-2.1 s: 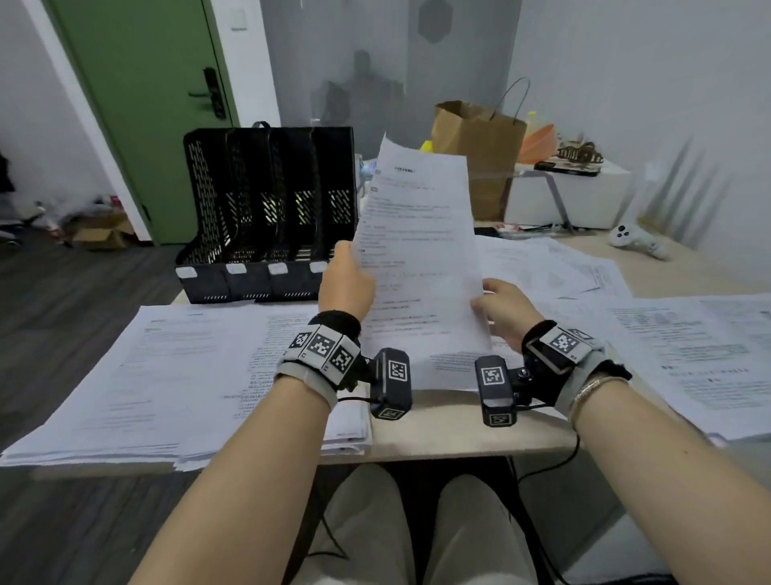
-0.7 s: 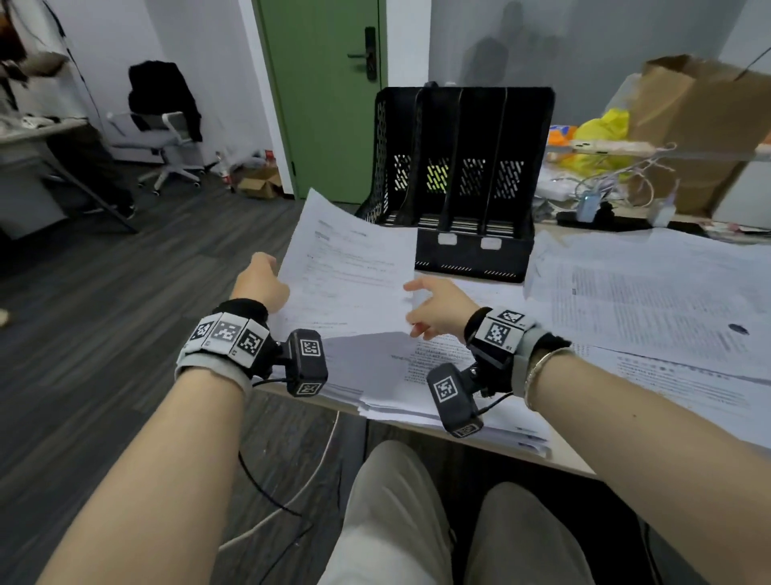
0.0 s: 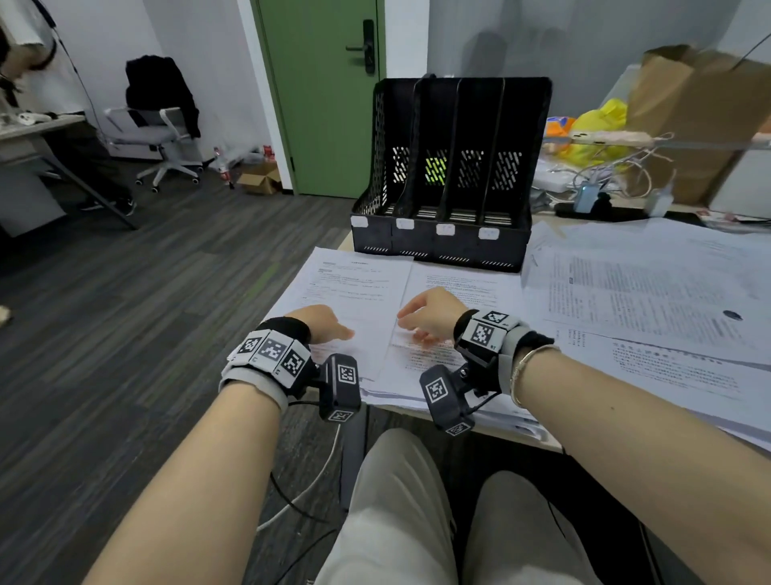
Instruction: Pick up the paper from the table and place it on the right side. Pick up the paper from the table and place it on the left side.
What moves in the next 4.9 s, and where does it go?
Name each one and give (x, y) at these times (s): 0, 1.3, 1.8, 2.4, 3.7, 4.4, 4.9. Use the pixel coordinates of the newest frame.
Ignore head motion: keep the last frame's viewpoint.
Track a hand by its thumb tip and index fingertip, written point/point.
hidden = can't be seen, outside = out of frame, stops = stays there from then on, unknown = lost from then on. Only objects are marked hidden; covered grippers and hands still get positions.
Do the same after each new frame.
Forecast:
two-column sheet with dark dot: (644, 296) (644, 296) (705, 226) (764, 166) outside outside outside
left hand: (352, 332)/(331, 337) (595, 326)/(567, 322) (627, 284)/(594, 267) (597, 209)/(594, 201) (683, 280)/(689, 231) outside outside
right hand: (404, 324)/(401, 321) (743, 336)/(756, 346) outside outside outside outside outside

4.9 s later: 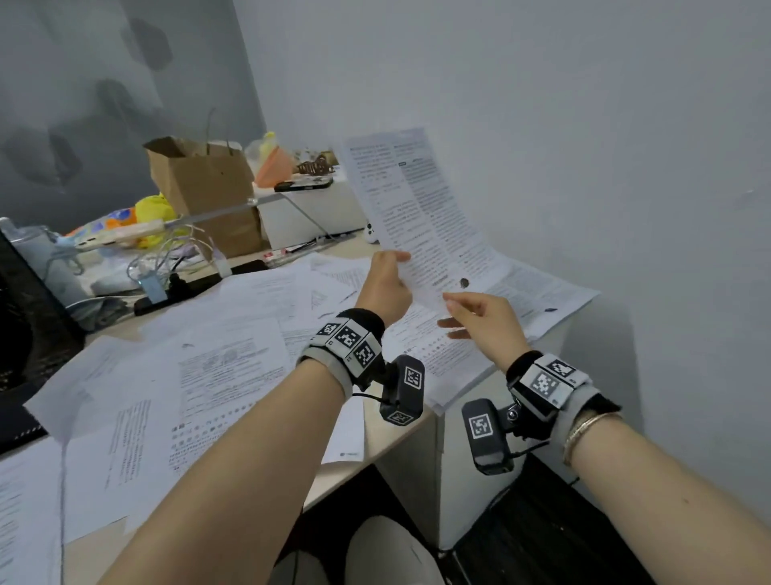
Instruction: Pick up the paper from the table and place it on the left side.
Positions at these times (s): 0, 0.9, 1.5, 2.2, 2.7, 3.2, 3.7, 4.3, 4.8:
two-column sheet with dark dot: (416, 217) (513, 278) stops
printed sheet with bold headings: (229, 386) (229, 386) (229, 386) (229, 386) (229, 386) (222, 401) (125, 324) (183, 287) (211, 331)
left hand: (399, 283)/(408, 257) (465, 367)/(444, 331) (449, 340)/(430, 313) (230, 349)/(212, 327) (168, 411)/(141, 399) (180, 410)/(162, 396) (62, 321)/(89, 294) (101, 291)/(38, 207) (153, 288)/(124, 211)
right hand: (449, 304)/(442, 295) (538, 314)/(535, 308) (523, 298)/(534, 294) (298, 292)/(301, 280) (267, 380)/(278, 359) (268, 396)/(274, 373) (226, 320)/(212, 296) (246, 270)/(248, 286) (234, 281)/(236, 290)

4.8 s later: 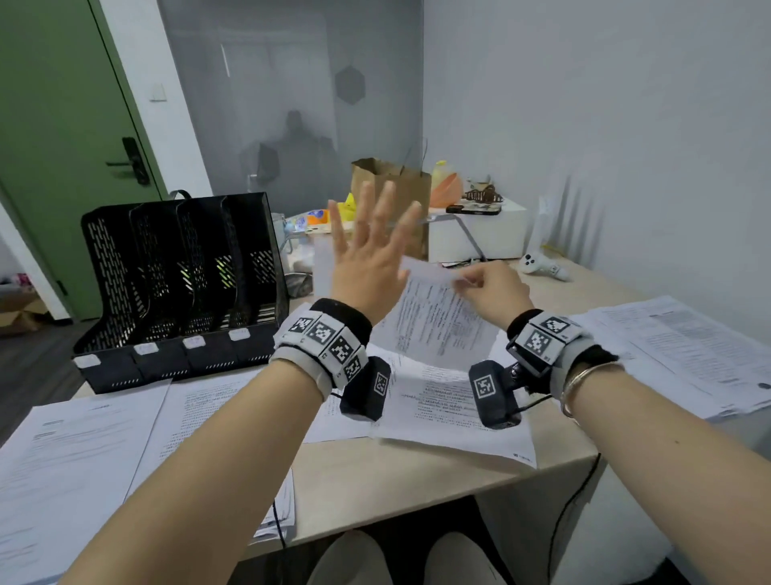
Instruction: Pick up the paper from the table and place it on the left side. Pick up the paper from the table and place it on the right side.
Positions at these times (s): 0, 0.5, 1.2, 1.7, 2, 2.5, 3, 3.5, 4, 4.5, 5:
printed sheet with bold headings: (428, 314) (386, 232) (419, 277) (455, 306) (489, 278) (583, 288) (598, 364) (586, 370) (599, 370) stops
sheet with dense paragraphs: (446, 402) (446, 402) (446, 402) (446, 402) (446, 402) (446, 402) (446, 402) (446, 402) (446, 402) (446, 402) (465, 397)
left hand: (401, 269)/(406, 209) (316, 238)/(316, 231) (371, 307)/(375, 276) (410, 322)/(421, 277) (456, 309)/(463, 280) (558, 316)/(559, 287) (600, 391)/(577, 364) (614, 426)/(585, 399) (497, 374)/(474, 353) (413, 388)/(387, 374) (412, 399)/(405, 392)
right hand: (453, 277)/(449, 286) (461, 289)/(482, 275) (468, 336)/(459, 333) (529, 349)/(521, 334) (591, 340)/(582, 328) (657, 360)/(648, 346) (671, 413)/(660, 406) (662, 405)/(666, 409) (572, 376)/(565, 365) (477, 419)/(478, 401) (456, 424)/(459, 405)

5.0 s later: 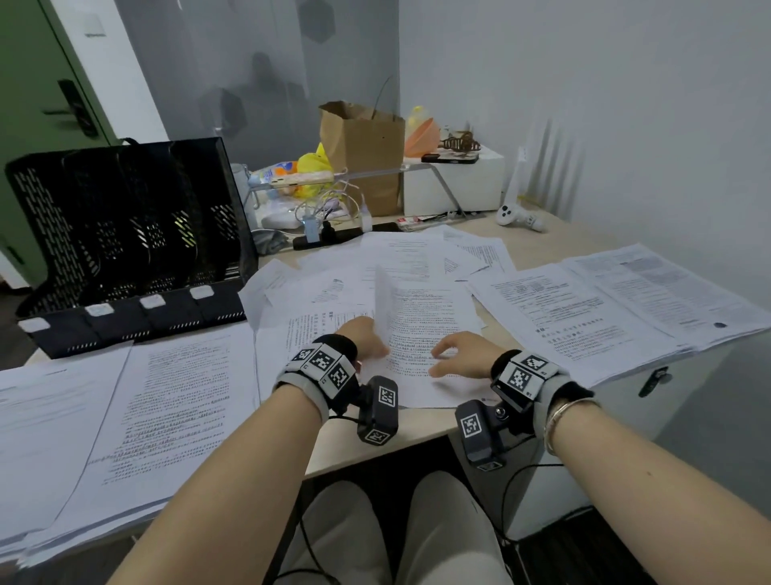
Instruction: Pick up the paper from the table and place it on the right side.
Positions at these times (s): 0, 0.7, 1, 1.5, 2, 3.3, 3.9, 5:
sheet with dense paragraphs: (424, 335) (347, 203) (360, 197) (436, 225) (468, 255) (227, 287) (127, 370) (193, 406)
left hand: (385, 350)/(378, 343) (291, 278)/(298, 261) (302, 270)/(307, 254) (368, 269)/(373, 251) (405, 274)/(410, 271) (188, 345)/(153, 298) (12, 410)/(46, 373) (178, 424)/(158, 415)
right hand: (428, 371)/(432, 354) (423, 281)/(432, 275) (438, 281)/(436, 263) (467, 317)/(461, 293) (496, 335)/(498, 307) (346, 336)/(321, 303) (209, 393)/(208, 365) (251, 405)/(254, 392)

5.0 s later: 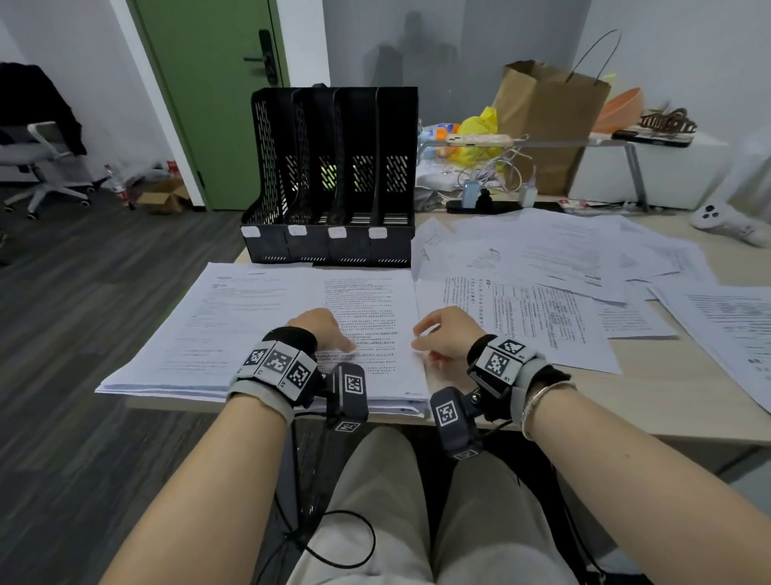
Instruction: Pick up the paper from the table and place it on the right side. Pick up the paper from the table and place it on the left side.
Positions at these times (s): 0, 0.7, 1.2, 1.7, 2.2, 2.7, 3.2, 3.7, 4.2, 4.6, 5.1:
sheet with dense paragraphs: (361, 332) (332, 328) stops
printed sheet with bold headings: (520, 320) (520, 320) (545, 312) (587, 269) (551, 238) (493, 225) (495, 210) (645, 216) outside outside outside
left hand: (354, 342)/(334, 330) (494, 326)/(476, 307) (501, 330)/(478, 327) (523, 307)/(496, 285) (467, 238)/(450, 223) (403, 233)/(409, 239) (414, 236)/(420, 224) (530, 242)/(531, 222) (618, 263)/(647, 231) (675, 267)/(700, 254) (768, 348)/(749, 318)
right hand: (415, 345)/(417, 334) (573, 334)/(587, 328) (581, 325)/(606, 336) (601, 250)/(614, 246) (629, 145)/(631, 139) (578, 180)/(617, 160) (561, 272)/(565, 272) (690, 313)/(697, 305) outside outside outside

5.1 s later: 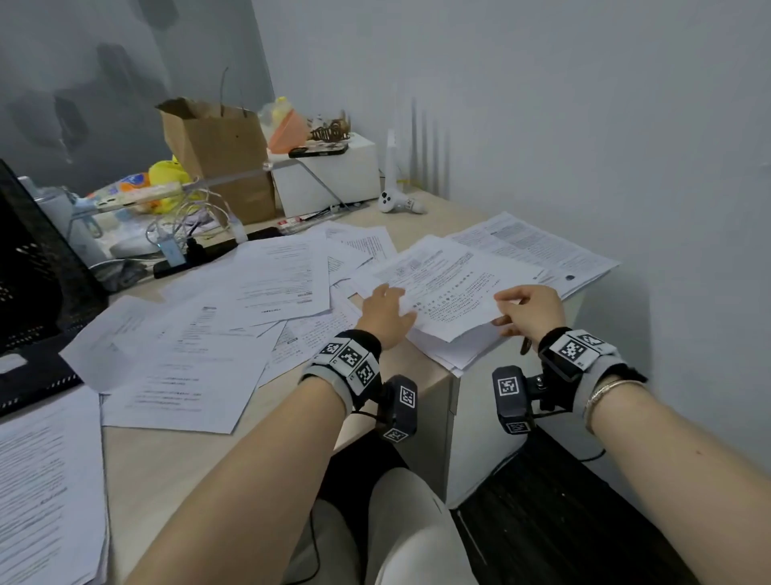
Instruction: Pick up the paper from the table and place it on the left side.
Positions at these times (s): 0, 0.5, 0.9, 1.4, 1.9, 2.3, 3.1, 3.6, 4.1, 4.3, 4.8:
printed sheet with bold headings: (448, 285) (438, 303) (389, 301) stops
printed sheet with small header: (277, 277) (277, 277) (277, 277) (277, 277) (277, 277) (272, 270) (290, 261) (274, 231) (320, 253) (318, 267) (204, 278)
left hand: (413, 311)/(401, 289) (441, 353)/(425, 328) (378, 330)/(367, 309) (247, 354)/(234, 331) (252, 351)/(231, 329) (255, 344)/(242, 330) (233, 249)/(222, 215) (181, 202)/(193, 213) (247, 235)/(255, 240) (252, 268)/(253, 254) (125, 364)/(124, 344)
right hand: (501, 304)/(495, 300) (501, 304)/(507, 299) (429, 285)/(426, 277) (309, 313)/(316, 304) (304, 312)/(308, 303) (322, 280)/(316, 284) (344, 201)/(312, 207) (372, 255)/(379, 216) (373, 315)/(389, 291) (380, 310)/(387, 291) (291, 321)/(288, 307)

